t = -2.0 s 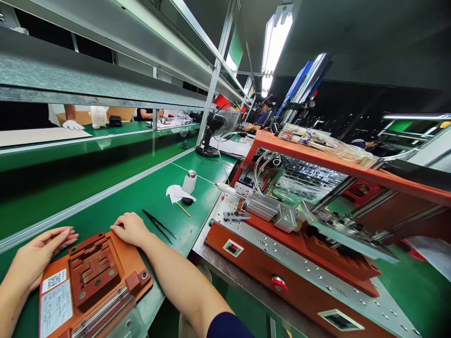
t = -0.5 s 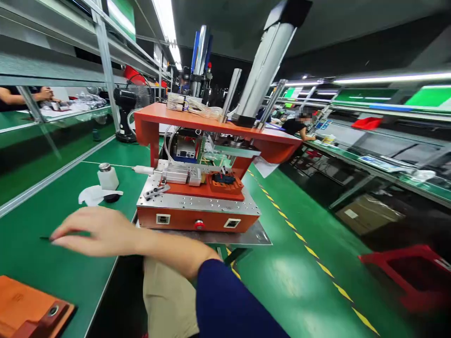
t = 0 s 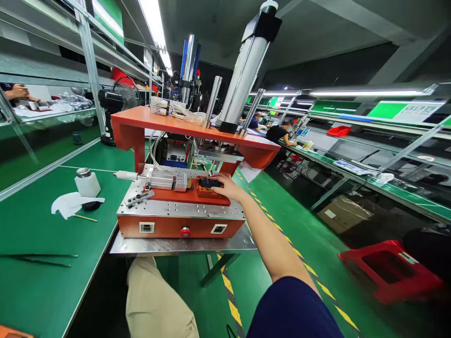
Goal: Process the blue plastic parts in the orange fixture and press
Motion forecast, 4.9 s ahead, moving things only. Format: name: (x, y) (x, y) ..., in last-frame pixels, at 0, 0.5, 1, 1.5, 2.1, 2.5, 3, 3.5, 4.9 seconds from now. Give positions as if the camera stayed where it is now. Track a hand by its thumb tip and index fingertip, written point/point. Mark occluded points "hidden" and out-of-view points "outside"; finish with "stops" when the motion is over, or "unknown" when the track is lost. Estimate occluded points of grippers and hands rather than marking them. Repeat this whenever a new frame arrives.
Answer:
blue plastic housing part: (209, 183) (177, 210) outside outside outside outside outside outside outside
right hand: (213, 188)/(210, 181) (177, 215)/(177, 201) outside outside outside outside outside outside outside

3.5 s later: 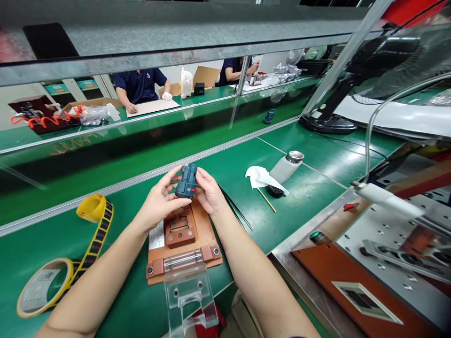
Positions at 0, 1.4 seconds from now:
blue plastic housing part: (186, 181) (172, 189)
left hand: (190, 199)/(181, 167) (171, 175)/(171, 168)
right hand: (196, 172)/(189, 168) (170, 200)/(176, 187)

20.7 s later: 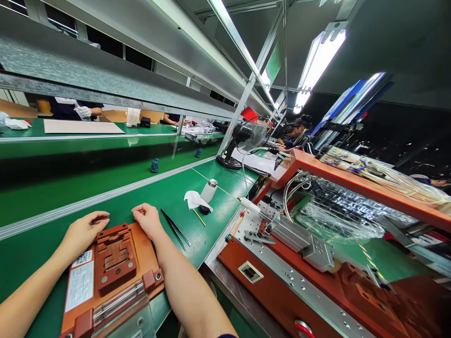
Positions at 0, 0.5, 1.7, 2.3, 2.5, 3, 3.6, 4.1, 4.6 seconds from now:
blue plastic housing part: (154, 166) (154, 166) (154, 166) (154, 166) (154, 166) (154, 166) (154, 166) (154, 166) (135, 169)
left hand: (109, 220)/(109, 217) (109, 220)/(109, 217) (109, 220)/(109, 217) (110, 220)/(109, 217) (109, 219)/(108, 216) (95, 221)/(91, 220) (92, 242)/(92, 236) (96, 240)/(101, 237) (98, 239)/(103, 235)
right hand: (134, 214)/(131, 212) (134, 214)/(131, 212) (134, 213)/(132, 212) (135, 213)/(131, 211) (135, 213)/(131, 212) (133, 211)/(129, 209) (130, 210)/(130, 212) (144, 173)/(147, 166) (138, 173)/(136, 169)

